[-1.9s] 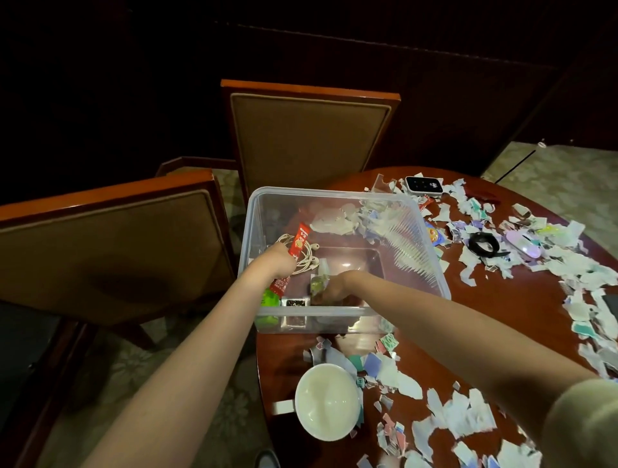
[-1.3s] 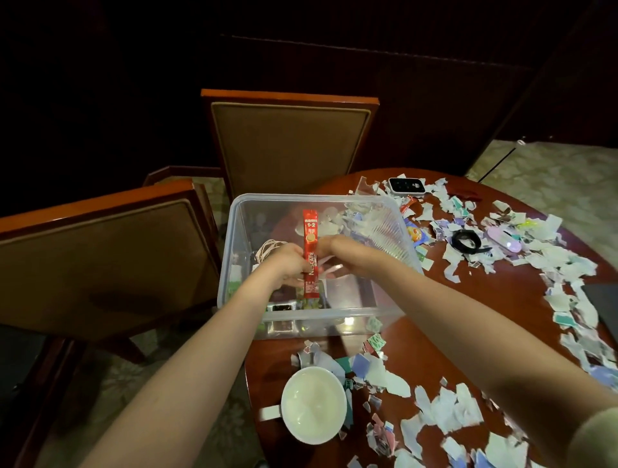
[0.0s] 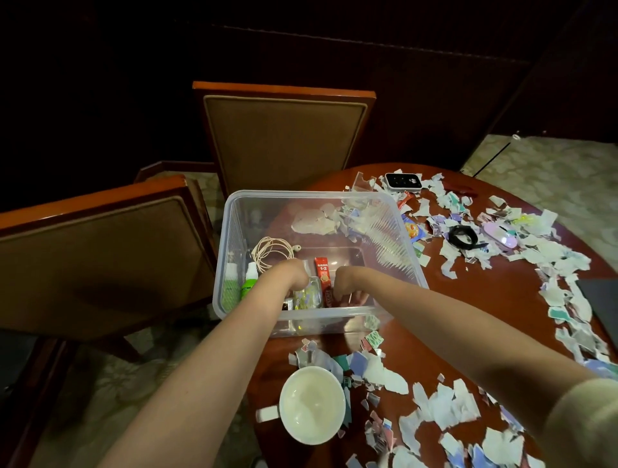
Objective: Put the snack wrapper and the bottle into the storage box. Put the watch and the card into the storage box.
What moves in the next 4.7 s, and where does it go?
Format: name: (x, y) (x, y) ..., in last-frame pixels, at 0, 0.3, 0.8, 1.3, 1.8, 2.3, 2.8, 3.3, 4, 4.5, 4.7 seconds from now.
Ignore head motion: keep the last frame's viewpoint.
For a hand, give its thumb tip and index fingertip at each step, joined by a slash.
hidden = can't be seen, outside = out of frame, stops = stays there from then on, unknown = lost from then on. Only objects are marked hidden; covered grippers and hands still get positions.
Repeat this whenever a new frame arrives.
black wristwatch: (464, 237) (464, 237) (464, 237) (464, 237) (464, 237) (464, 237) (464, 237) (461, 235) (464, 231) (469, 216) (450, 204)
pale green tube with black cap: hidden hidden hidden hidden (431, 270) (431, 270) (424, 266) (418, 264) (422, 262) (448, 214) (409, 208)
left hand: (297, 277)/(294, 280) (308, 272)/(313, 275) (367, 244)/(381, 249) (496, 264)/(517, 268) (567, 326)/(587, 336) (524, 325)/(540, 336) (462, 260)/(454, 261) (430, 248)/(413, 242) (415, 267)/(410, 264) (456, 210)/(453, 219) (418, 197)/(422, 209)
right hand: (340, 296)/(342, 301) (342, 281)/(344, 291) (443, 243)/(437, 240) (550, 297)/(546, 298) outside outside/(613, 395) (530, 307)/(525, 307) (480, 247)/(469, 248) (481, 241)/(473, 231) (490, 228)/(483, 216) (471, 216)/(463, 205)

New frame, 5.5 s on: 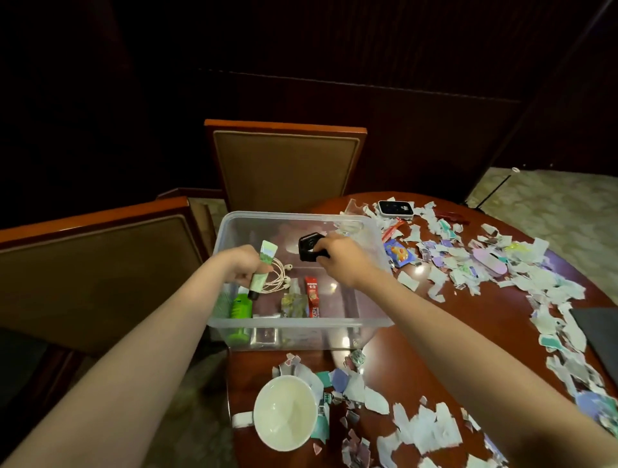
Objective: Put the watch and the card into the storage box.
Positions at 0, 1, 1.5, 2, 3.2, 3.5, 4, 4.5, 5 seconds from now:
black wristwatch: (312, 247) (332, 250) (329, 257) (329, 256) (260, 285) (261, 285) (273, 281) stops
pale green tube with black cap: (262, 269) (317, 303) (318, 310) (329, 314) stops
left hand: (271, 270)/(265, 273) (321, 304)/(319, 287) (321, 309)/(314, 293) (322, 285)/(321, 281) (247, 267)/(248, 265) (247, 269)/(248, 264) (278, 258)/(286, 260) (329, 223)/(339, 228) (347, 200)/(359, 209)
right hand: (321, 254)/(316, 247) (342, 256)/(339, 253) (341, 262)/(338, 259) (341, 260)/(337, 257) (255, 279)/(261, 270) (267, 287)/(271, 276) (313, 261)/(308, 261) (393, 230)/(384, 237) (413, 248)/(405, 254)

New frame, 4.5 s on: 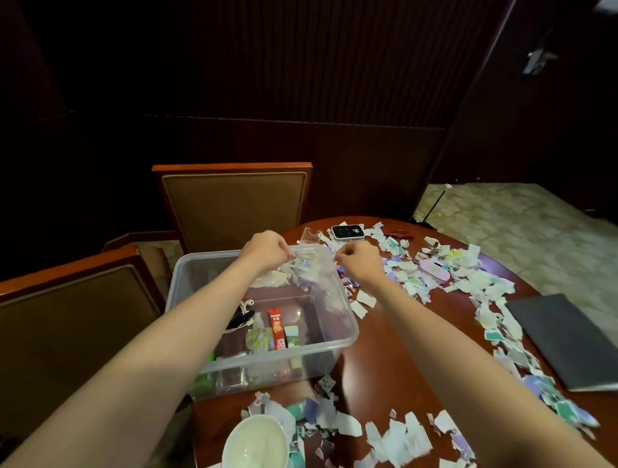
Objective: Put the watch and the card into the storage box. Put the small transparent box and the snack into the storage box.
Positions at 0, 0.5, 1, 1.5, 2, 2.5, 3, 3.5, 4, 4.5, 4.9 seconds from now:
small transparent box: (309, 237) (309, 237) (314, 237) (314, 240) (316, 235) (319, 220) (312, 216) (274, 242) (233, 261) (234, 277) (247, 280)
blue snack packet: (352, 272) (352, 272) (352, 271) (350, 270) (353, 271) (356, 268) (366, 259) (336, 240) (243, 322) (227, 343) (235, 338)
left hand: (282, 254)/(293, 258) (298, 230)/(311, 237) (313, 237)/(309, 238) (322, 248)/(305, 223) (326, 236)/(305, 214) (330, 212)/(308, 195) (318, 207)/(297, 195) (271, 232)/(254, 226) (225, 252)/(209, 248) (230, 269)/(217, 261) (245, 276)/(232, 263)
right hand: (342, 253)/(336, 261) (364, 267)/(358, 274) (364, 282)/(358, 283) (352, 274)/(359, 261) (355, 274)/(362, 262) (358, 272)/(367, 259) (361, 265)/(375, 251) (329, 251)/(342, 228) (250, 328)/(248, 309) (228, 342)/(226, 316) (289, 279)/(280, 260)

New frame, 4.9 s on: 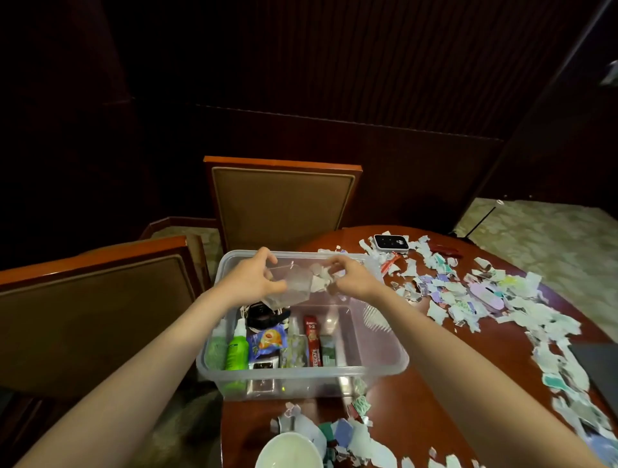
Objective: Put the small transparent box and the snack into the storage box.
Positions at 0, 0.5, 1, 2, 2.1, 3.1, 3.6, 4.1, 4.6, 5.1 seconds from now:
red Nescafe stick sachet: (313, 342) (313, 342) (313, 342) (313, 342) (313, 342) (313, 342) (313, 342) (316, 358) (333, 356) (351, 355)
small transparent box: (289, 285) (326, 291) (323, 305) (313, 306) (312, 306) (323, 303) (325, 298) (316, 303) (317, 299) (313, 304)
left hand: (290, 282)/(277, 266) (321, 301)/(327, 276) (298, 301)/(303, 296) (290, 312)/(295, 299) (293, 315)/(294, 299) (323, 336)/(347, 337) (325, 346)/(346, 350) (331, 352)/(339, 354) (328, 358)/(329, 353) (324, 342)/(324, 346)
right hand: (333, 290)/(324, 267) (329, 304)/(343, 290) (334, 305)/(341, 299) (312, 315)/(323, 296) (317, 315)/(324, 293) (343, 303)/(339, 298) (346, 303)/(341, 292) (334, 303)/(332, 295) (334, 297)/(333, 297) (331, 305)/(332, 302)

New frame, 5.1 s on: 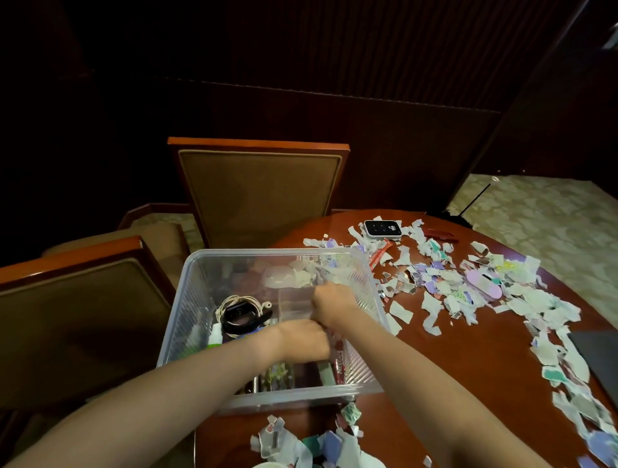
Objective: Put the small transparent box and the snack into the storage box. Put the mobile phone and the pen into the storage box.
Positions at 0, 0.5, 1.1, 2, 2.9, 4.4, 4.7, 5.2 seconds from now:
pale green tube with black cap: (326, 373) (316, 372) hidden hidden (328, 389) stops
black and white phone-like device: (382, 229) (382, 229) (382, 229) (382, 229) (382, 229) (388, 232) (388, 223) (386, 212)
red Nescafe stick sachet: (379, 255) (379, 255) (379, 255) (379, 255) (379, 255) (399, 260) (406, 265) (416, 275)
left hand: (309, 346)/(309, 350) (308, 351)/(318, 353) (325, 379)/(326, 371) (325, 377)/(327, 375) (375, 226)/(389, 226) (386, 244)/(376, 223) (390, 229)/(371, 205) (390, 235)/(378, 207)
right hand: (317, 304)/(318, 301) (323, 306)/(317, 301) (324, 304)/(317, 299) (328, 304)/(319, 296) (412, 258)/(399, 258) (391, 255)/(403, 261) (394, 259)/(410, 257) (410, 265)/(415, 260)

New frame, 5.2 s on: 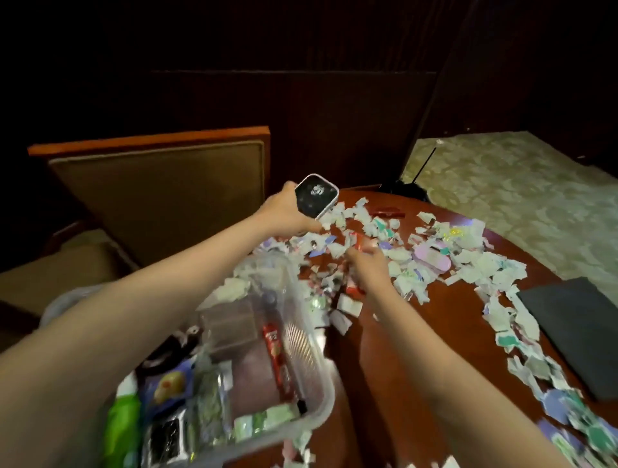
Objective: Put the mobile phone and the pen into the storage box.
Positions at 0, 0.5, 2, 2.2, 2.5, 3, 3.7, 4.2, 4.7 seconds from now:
black and white phone-like device: (312, 199) (229, 285) (219, 363) (215, 361) (222, 376) (249, 370) (252, 379) (244, 389) (244, 389)
red Nescafe stick sachet: (356, 263) (307, 271) (265, 374) (265, 366) (275, 345) stops
left hand: (319, 226)/(303, 195) (262, 291)/(238, 295) (252, 366)/(246, 365) (248, 362)/(239, 365) (261, 380)/(247, 376) (240, 381)/(255, 377) (231, 379)/(229, 385) (228, 357)/(239, 356) (267, 306)/(285, 299)
right hand: (347, 254)/(354, 247) (294, 255)/(298, 248) (253, 348)/(257, 350) (253, 371)/(253, 366) (274, 377)/(266, 354) (262, 352)/(265, 362) (261, 362)/(271, 352) (258, 351)/(258, 342) (313, 313)/(299, 308)

